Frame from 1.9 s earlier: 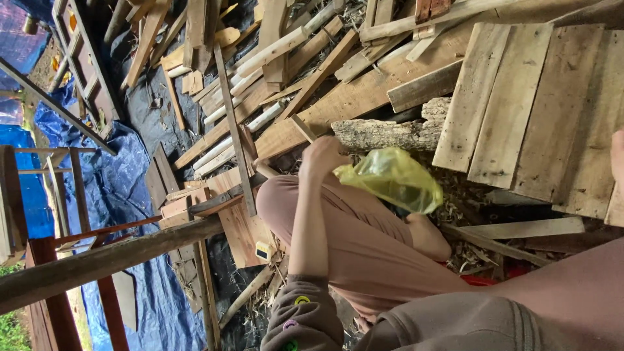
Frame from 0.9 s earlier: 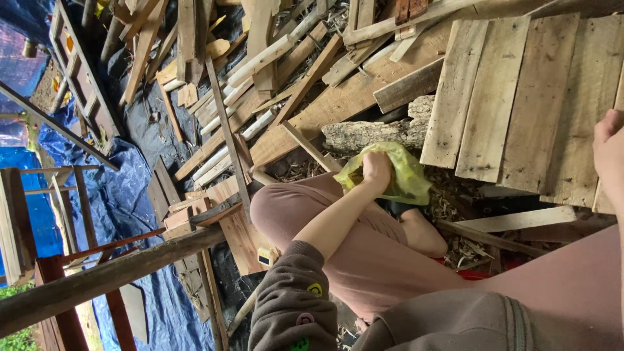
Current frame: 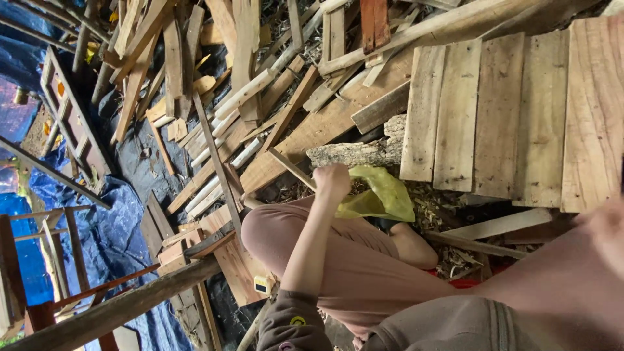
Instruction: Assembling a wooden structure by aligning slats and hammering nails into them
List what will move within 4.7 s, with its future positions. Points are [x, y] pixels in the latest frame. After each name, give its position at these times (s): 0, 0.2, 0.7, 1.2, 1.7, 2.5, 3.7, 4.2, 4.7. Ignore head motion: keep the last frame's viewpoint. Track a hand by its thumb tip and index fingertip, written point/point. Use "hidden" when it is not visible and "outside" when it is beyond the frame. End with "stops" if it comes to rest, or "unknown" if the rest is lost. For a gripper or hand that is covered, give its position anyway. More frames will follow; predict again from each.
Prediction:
wooden slat panel: [507, 117] [507, 117] [507, 117] [507, 117] [507, 117] [507, 117] [507, 117] [507, 117] [481, 113]
claw hammer with black grip: hidden hidden hidden hidden [468, 216] [508, 236] hidden hidden hidden
left hand: [338, 176]/[336, 183] [372, 169]/[369, 169] [421, 166]/[423, 163] [424, 158]/[423, 157] [424, 160]/[427, 159] [445, 215]/[446, 216] unknown
right hand: [571, 234]/[562, 235] [501, 233]/[500, 236] [467, 213]/[468, 216] [463, 218]/[458, 213] [455, 225]/[470, 207] [452, 238]/[450, 250] unknown

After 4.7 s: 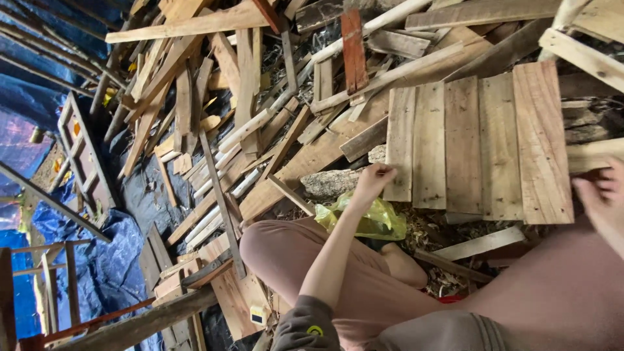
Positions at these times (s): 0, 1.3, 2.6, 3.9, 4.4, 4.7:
wooden slat panel: [476, 146] [448, 180] [456, 189] [456, 181] stops
left hand: [395, 174]/[394, 173] [391, 224]/[379, 227] [381, 167]/[377, 162] [492, 181]/[484, 179] [491, 181]/[483, 174] [485, 177]/[484, 170]
right hand: [580, 182]/[610, 158] [531, 196]/[550, 193] [536, 154]/[550, 140] [513, 149]/[546, 142] [513, 139]/[544, 140] [514, 149]/[537, 142]

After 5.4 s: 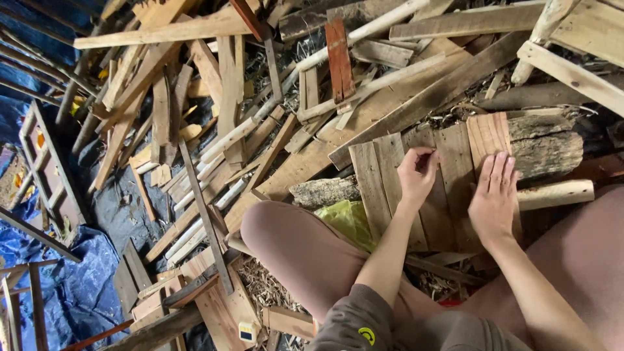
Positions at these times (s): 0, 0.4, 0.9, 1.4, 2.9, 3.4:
small metal nail: [433, 153] [446, 151] [481, 146] [488, 147] hidden [483, 156]
left hand: [435, 155]/[431, 152] [449, 153]/[442, 147] [477, 151]/[478, 141] [472, 150]/[475, 148] [428, 148]/[423, 138] [477, 156]/[478, 152]
right hand: [485, 187]/[492, 156] [475, 181]/[491, 158] [469, 179]/[485, 155] [465, 182]/[482, 154] [497, 168]/[503, 165] [491, 168]/[496, 165]

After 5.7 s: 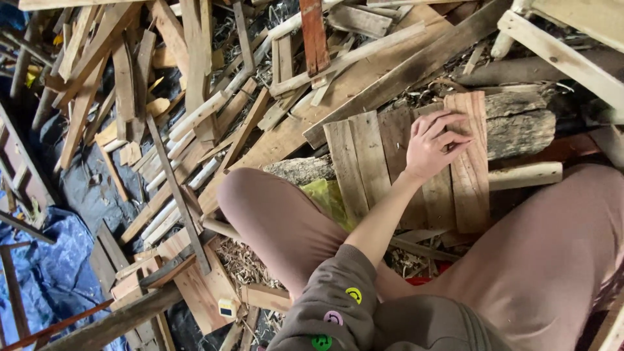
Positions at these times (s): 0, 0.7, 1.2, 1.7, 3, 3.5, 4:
claw hammer with black grip: hidden [517, 208] [520, 197] [516, 189] [548, 169] [572, 208] hidden

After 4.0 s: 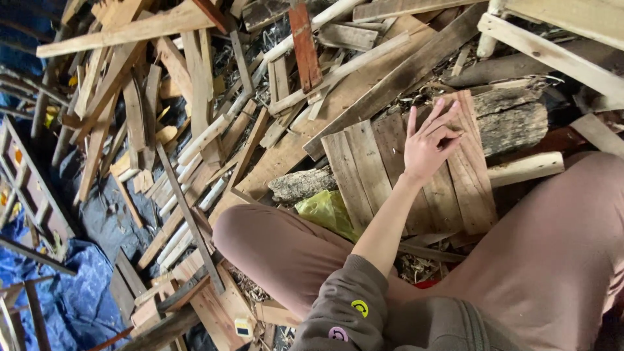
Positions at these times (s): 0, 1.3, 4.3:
wooden slat panel: [409, 169] [424, 184] [414, 166]
small metal nail: [460, 137] hidden [461, 110]
left hand: [463, 135]/[457, 137] [460, 127]/[451, 133] [460, 113]/[458, 111]
right hand: [587, 168]/[581, 149] [492, 199]/[497, 204] [616, 242]/[620, 262]

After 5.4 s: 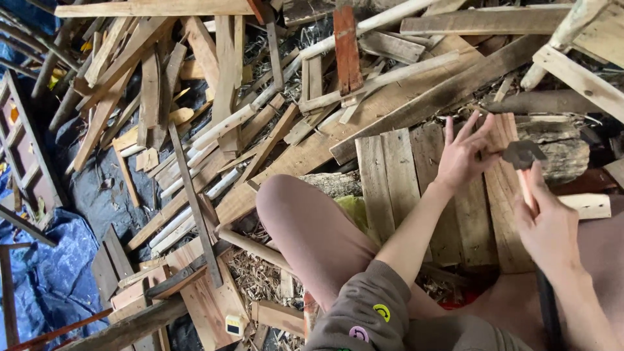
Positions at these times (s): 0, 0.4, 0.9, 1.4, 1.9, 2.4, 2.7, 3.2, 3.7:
claw hammer with black grip: [531, 195] [524, 192] [521, 187] [529, 186] [524, 192] [530, 202] [528, 198] [524, 191] [525, 187]
left hand: [499, 158]/[488, 156] [500, 157]/[489, 155] [498, 159]/[488, 158] [500, 154]/[488, 156] [502, 156]/[489, 156] [490, 149]/[471, 120] [491, 155]/[479, 111] [486, 146]/[476, 114] [487, 145]/[469, 120]
right hand: [523, 201]/[538, 161] [517, 195]/[530, 160] [513, 193]/[523, 159] [522, 186]/[542, 152] [517, 193]/[535, 154] [524, 200]/[550, 167] [520, 198]/[534, 172] [515, 188]/[530, 168] [517, 187]/[526, 167]

